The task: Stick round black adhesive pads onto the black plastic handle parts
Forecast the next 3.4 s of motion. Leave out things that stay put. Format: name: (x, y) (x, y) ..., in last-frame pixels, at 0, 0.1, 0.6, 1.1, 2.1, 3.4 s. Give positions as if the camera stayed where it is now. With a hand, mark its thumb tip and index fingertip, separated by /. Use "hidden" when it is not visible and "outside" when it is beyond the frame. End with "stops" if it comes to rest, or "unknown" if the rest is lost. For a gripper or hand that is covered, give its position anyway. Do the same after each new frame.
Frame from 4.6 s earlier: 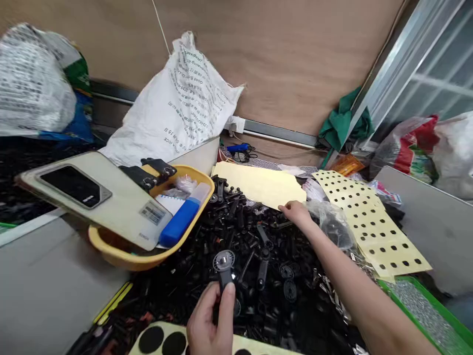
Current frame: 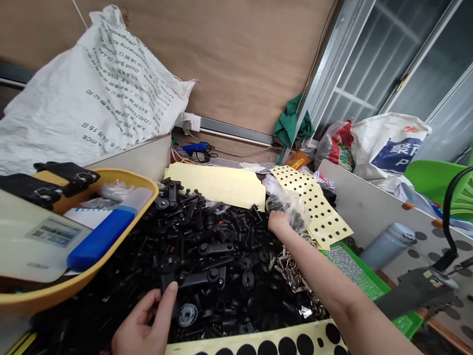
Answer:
left hand: (178, 287)/(168, 307) (175, 287)/(165, 309) (173, 286)/(165, 308) (175, 285)/(167, 311) (175, 285)/(166, 313) (175, 283)/(159, 315)
right hand: (265, 221)/(269, 217) (267, 219)/(270, 215) (229, 223)/(227, 215) (264, 221)/(266, 217) (259, 221)/(261, 219) (251, 210)/(254, 207)

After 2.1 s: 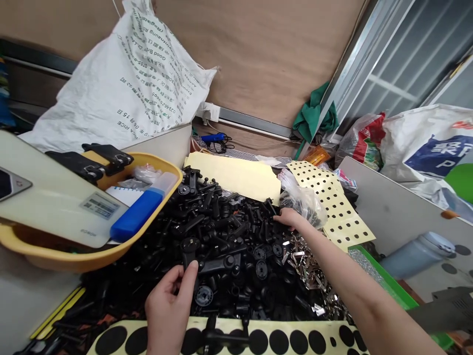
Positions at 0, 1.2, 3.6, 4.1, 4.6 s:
crumpled clear plastic wrap: hidden hidden (200, 192) (210, 168) (243, 157)
left hand: (197, 264)/(188, 287) (196, 262)/(182, 288) (184, 263)/(181, 286) unknown
right hand: (274, 214)/(276, 212) (267, 203)/(269, 200) (206, 223)/(208, 223) (204, 173)/(205, 173) (241, 154)/(238, 155)

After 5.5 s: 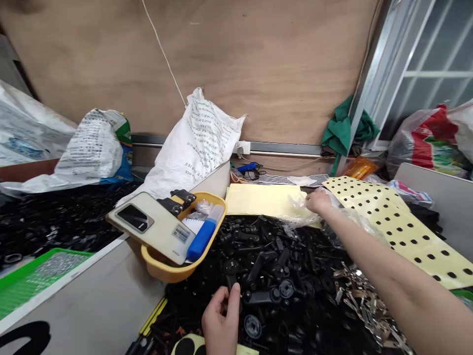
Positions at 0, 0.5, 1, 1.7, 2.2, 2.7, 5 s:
black plastic handle with round head: (232, 276) (231, 276) (229, 276) (228, 276) (229, 277) (221, 280) hidden
crumpled clear plastic wrap: (302, 210) (300, 205) (298, 200) stops

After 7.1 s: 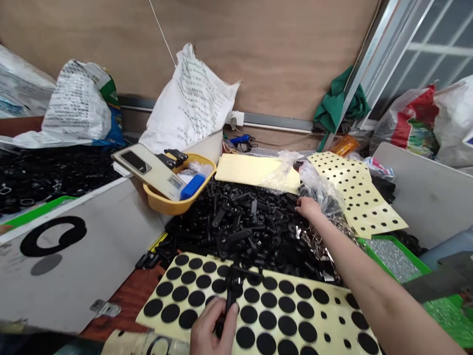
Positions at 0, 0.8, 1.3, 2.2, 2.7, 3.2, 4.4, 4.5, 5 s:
black plastic handle with round head: (233, 293) outside outside (312, 322) (313, 320) (304, 303) (301, 291) (296, 286) (290, 284)
round black adhesive pad: hidden (320, 288) (320, 288) (320, 288) (317, 288) (318, 292) (332, 291) (322, 290) (300, 272)
left hand: (233, 299)/(230, 320) outside (324, 350)/(307, 318) (300, 317)/(319, 290) (301, 314)/(317, 294) (306, 307)/(316, 298) (310, 286)/(299, 266) (303, 283)/(292, 263) (299, 282)/(287, 261)
right hand: (293, 202)/(295, 199) outside (343, 328)/(335, 330) (325, 296)/(323, 295) (325, 297)/(322, 301) (323, 302)/(320, 308) (341, 298)/(343, 297) (332, 291)/(336, 279) (309, 268)/(317, 254)

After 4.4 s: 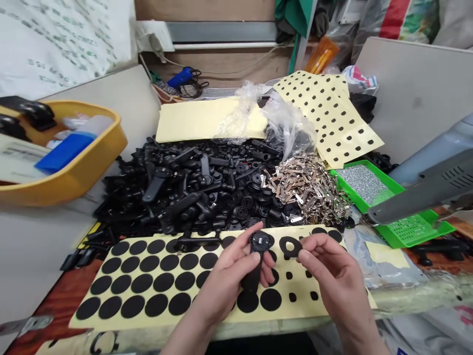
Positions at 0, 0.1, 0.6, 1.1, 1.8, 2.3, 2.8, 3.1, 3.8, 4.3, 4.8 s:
black plastic handle with round head: (256, 253) (252, 249) (247, 247) (247, 247) (247, 247) (248, 246) stops
round black adhesive pad: (290, 247) (278, 248) (252, 235) (246, 236) (246, 235) (248, 235) (248, 236) (250, 236) (253, 236) (250, 237) (249, 238)
left hand: (263, 249)/(260, 224) (256, 246)/(253, 223) (253, 245)/(247, 221) (254, 246)/(248, 221) (254, 246)/(249, 221) stops
right hand: (300, 251)/(303, 248) (288, 248)/(296, 231) (263, 228)/(274, 208) (257, 232)/(267, 207) (255, 232)/(264, 208) (255, 230)/(263, 208) (254, 231)/(263, 208) (256, 230)/(264, 208) (261, 229)/(269, 210) (256, 232)/(264, 212) (258, 232)/(263, 215)

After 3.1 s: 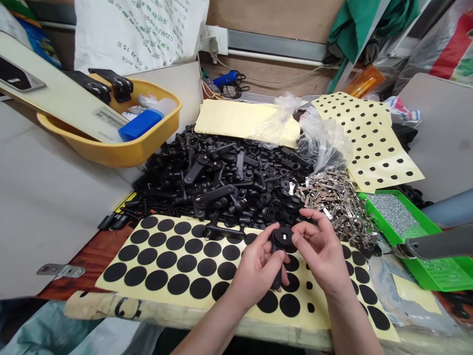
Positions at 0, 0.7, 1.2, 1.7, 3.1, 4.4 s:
black plastic handle with round head: (281, 248) (279, 249) (281, 249) (280, 250) (280, 250) (273, 258)
round black adhesive pad: (285, 237) (289, 237) (286, 237) (284, 239) (285, 239) (275, 247)
left hand: (288, 250)/(279, 225) (287, 250)/(279, 224) (289, 250)/(280, 225) (288, 250)/(280, 225) (288, 251)/(280, 226) (276, 246)/(277, 232)
right hand: (293, 232)/(301, 214) (300, 232)/(308, 216) (294, 234)/(301, 217) (293, 235)/(301, 219) (292, 237)/(301, 220) (290, 251)/(295, 229)

